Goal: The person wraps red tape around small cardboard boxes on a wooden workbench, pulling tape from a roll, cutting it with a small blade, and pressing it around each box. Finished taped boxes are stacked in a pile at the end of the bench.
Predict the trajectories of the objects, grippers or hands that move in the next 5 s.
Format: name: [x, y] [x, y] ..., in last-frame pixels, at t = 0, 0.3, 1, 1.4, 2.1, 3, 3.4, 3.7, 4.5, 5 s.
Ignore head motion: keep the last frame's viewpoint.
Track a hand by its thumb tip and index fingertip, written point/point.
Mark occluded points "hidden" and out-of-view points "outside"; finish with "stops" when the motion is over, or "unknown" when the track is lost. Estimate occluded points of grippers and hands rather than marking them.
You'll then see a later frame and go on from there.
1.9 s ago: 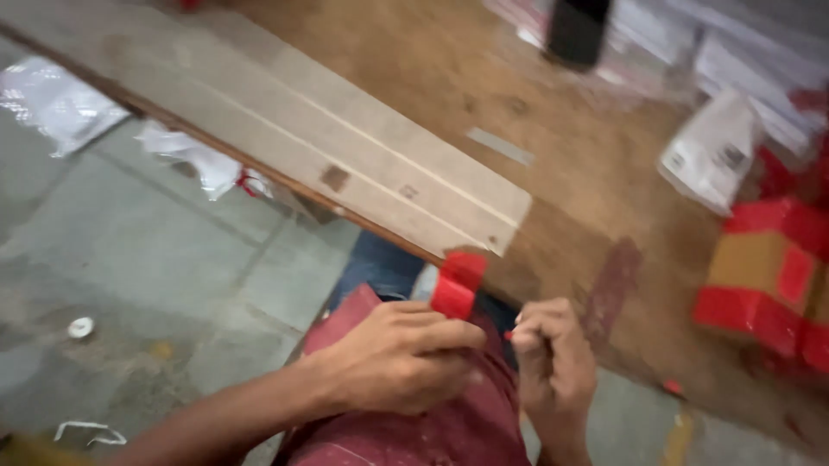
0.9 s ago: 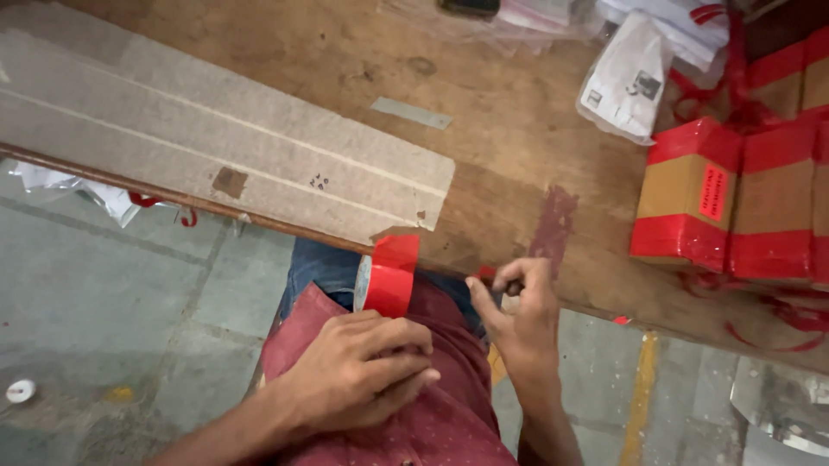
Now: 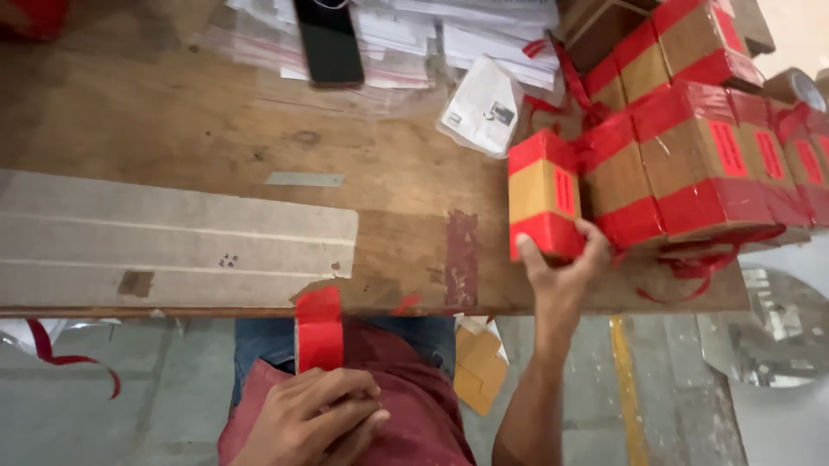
small cardboard box with red tape: [545, 197] [473, 221] [264, 280] [205, 274] [202, 232] [188, 208] [176, 215] [177, 217] [134, 223] [131, 230]
small metal blade: [306, 179] [306, 179] [306, 179] [306, 179] [306, 179] [306, 179] [306, 201] [303, 202] [383, 317] [353, 298]
left hand: [385, 416]/[370, 410] [363, 377]/[360, 355] [240, 314]/[139, 296] [196, 310]/[73, 276] [114, 255]/[95, 216] [191, 273]/[196, 251] [196, 267]/[178, 254] [190, 259]/[173, 257] [204, 266]/[187, 231] [204, 253]/[179, 227]
right hand: [528, 240]/[582, 222] [531, 272]/[546, 220] [380, 317]/[390, 181] [386, 249]/[380, 230] [293, 262]/[241, 190] [387, 274]/[388, 245] [353, 249]/[343, 194] [352, 247]/[337, 190] [412, 339]/[414, 305] [417, 310]/[414, 303]

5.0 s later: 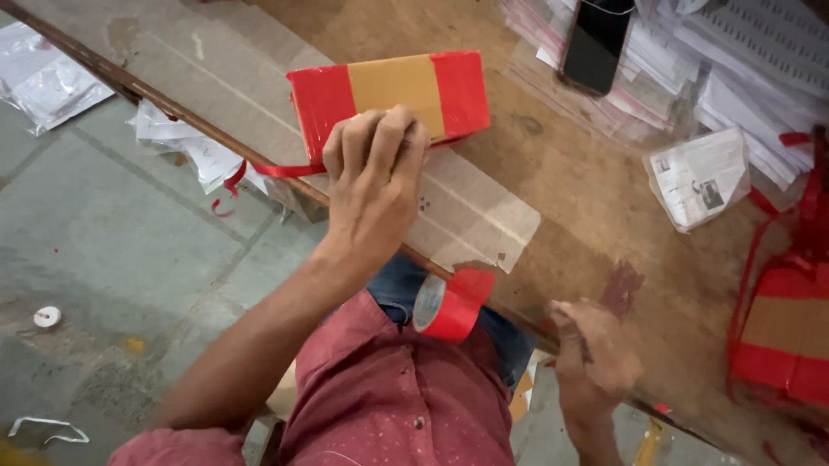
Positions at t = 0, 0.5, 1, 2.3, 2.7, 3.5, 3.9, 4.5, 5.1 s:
small cardboard box with red tape: [391, 107] [392, 105] [390, 108] [391, 109] [391, 113] [388, 112] [390, 119] [398, 132] [395, 126]
small metal blade: [542, 273] [549, 222] [495, 142] [444, 126] [440, 133] [431, 141] [449, 145] [331, 172] [337, 169]
left hand: [419, 158]/[419, 124] [416, 157]/[419, 124] [417, 156]/[421, 125] [416, 155]/[421, 129] [415, 157]/[419, 137] [412, 158]/[419, 136] [407, 170]/[418, 141] [373, 186]/[337, 77] [372, 187]/[336, 80]
right hand: [562, 312]/[567, 304] [565, 239]/[576, 222] [528, 155]/[534, 127] [501, 118]/[480, 112] [494, 122]/[483, 120] [494, 144]/[476, 141] [497, 140]/[484, 140] [425, 158]/[411, 150] [460, 140]/[445, 145]

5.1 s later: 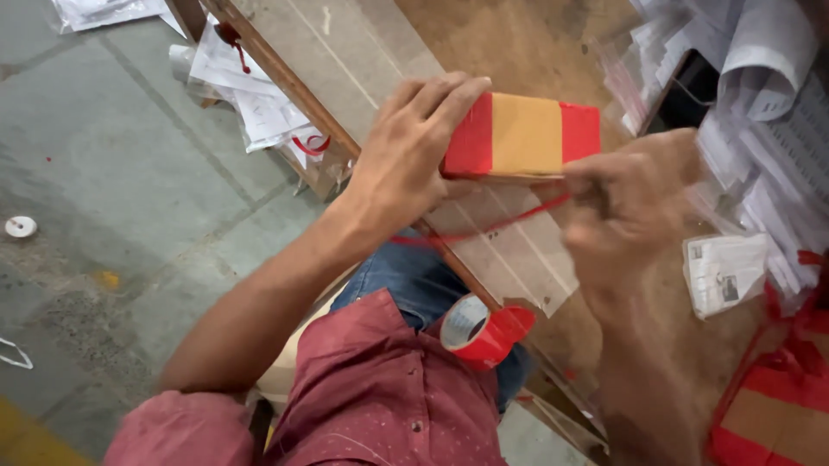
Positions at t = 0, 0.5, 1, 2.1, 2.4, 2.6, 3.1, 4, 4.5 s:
small cardboard box with red tape: [518, 140] [505, 121] [513, 135] [524, 166] [541, 165] [540, 161] [534, 153] [537, 163] [532, 157]
small metal blade: [551, 175] [601, 133] [604, 127] [566, 161] [580, 159] [579, 157] [596, 216] [633, 274] hidden
left hand: [467, 189]/[482, 80] [500, 231]/[488, 111] [519, 235]/[505, 158] [460, 229]/[561, 180] [476, 223]/[584, 137] [479, 217]/[586, 128] [467, 223]/[570, 120] [496, 247]/[538, 206] [515, 193]/[526, 118]
right hand: [583, 172]/[576, 174] [611, 132]/[620, 118] [612, 133]/[620, 113] [577, 185]/[586, 160] [587, 168]/[590, 155] [590, 165]/[586, 145] [589, 232]/[576, 212] [633, 277]/[652, 252] [559, 195]/[583, 129]

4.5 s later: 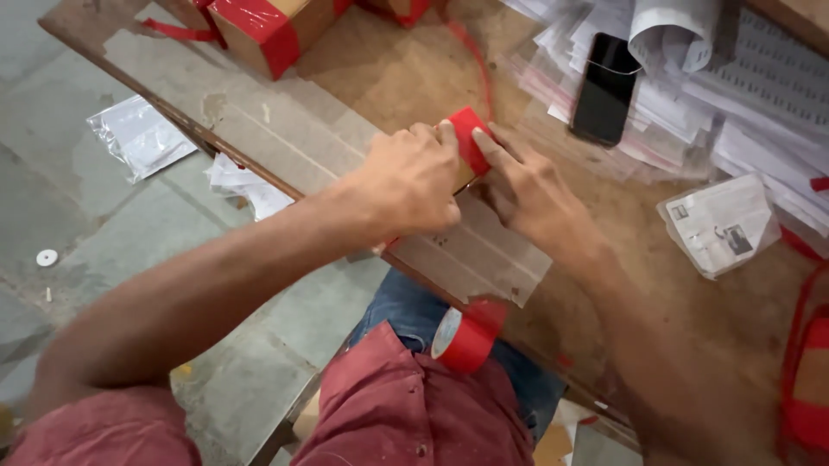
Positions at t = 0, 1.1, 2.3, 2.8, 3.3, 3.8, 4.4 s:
small cardboard box with red tape: [447, 168] [451, 200] [435, 199] [441, 193] [435, 186] [417, 193] [418, 190]
roll of red tape: [464, 339] [464, 339] [464, 339] [464, 339] [464, 339] [464, 339] [477, 322]
left hand: [443, 202]/[435, 138] [426, 232]/[446, 176] [418, 189]/[490, 109] [431, 221]/[486, 167] [451, 219]/[481, 159] [434, 239]/[469, 177] [465, 315]/[479, 260]
right hand: [482, 192]/[476, 132] [491, 238]/[485, 149] [479, 234]/[503, 178] [491, 226]/[518, 159] [490, 210]/[492, 168] [477, 234]/[480, 180] [499, 300]/[489, 271]

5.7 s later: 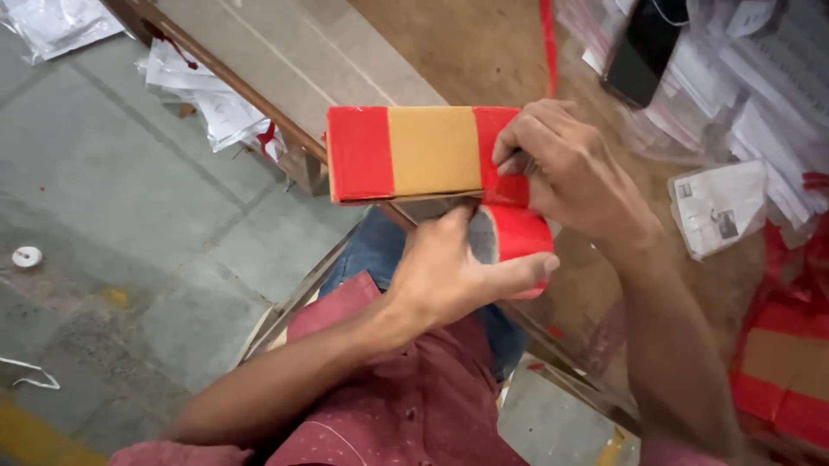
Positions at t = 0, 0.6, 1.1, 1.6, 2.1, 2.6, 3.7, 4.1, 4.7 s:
small cardboard box with red tape: [431, 157] [429, 155] [429, 151] [448, 154] [424, 175] [431, 137] [419, 126] stops
roll of red tape: [510, 246] [516, 239] [519, 228] [518, 230] [535, 165] [519, 203] [553, 226] [535, 228] [544, 147]
small metal blade: [624, 241] [624, 241] [624, 241] [624, 241] hidden hidden [546, 258] [566, 212] [603, 125]
left hand: [543, 273]/[484, 204] [552, 267]/[491, 213] [556, 258]/[509, 213] [459, 228]/[500, 163] [465, 167]/[455, 122] [457, 165]/[462, 64] [481, 245]/[532, 185] [535, 277]/[466, 151] [531, 174]/[462, 142]
right hand: [536, 165]/[513, 150] [495, 128]/[505, 70] [504, 114]/[507, 54] [492, 216]/[552, 158] [530, 122]/[561, 63] [514, 163]/[547, 88] [512, 320]/[549, 279] [634, 328]/[652, 304] [637, 154]/[634, 138]

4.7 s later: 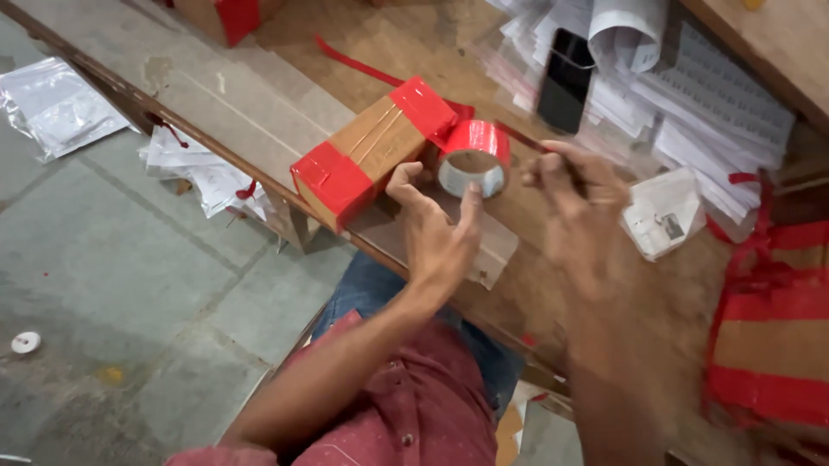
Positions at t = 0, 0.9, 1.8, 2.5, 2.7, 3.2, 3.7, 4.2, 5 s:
small cardboard box with red tape: [374, 153] [374, 153] [374, 153] [374, 153] [374, 153] [374, 153] [381, 131] [391, 124] [405, 146]
roll of red tape: [474, 159] [461, 170] [462, 174] [465, 177] [461, 191] [449, 281] [441, 320] [441, 318] [439, 255]
small metal blade: [522, 138] [500, 109] [472, 114] [468, 119] [483, 106] [493, 193] [500, 187] stops
left hand: [474, 186]/[414, 165] [466, 167]/[454, 145] [452, 166]/[445, 147] [455, 170]/[444, 151] [447, 184]/[441, 167] [449, 289]/[452, 272] [441, 334]/[447, 318] [437, 340]/[444, 323] [418, 240]/[412, 214]
right hand: [553, 159]/[550, 147] [536, 121]/[534, 105] [478, 109]/[472, 105] [483, 114]/[470, 103] [493, 120]/[489, 112] [521, 211]/[518, 190] [455, 138]/[417, 70] [463, 144]/[443, 84] [434, 320]/[498, 269]

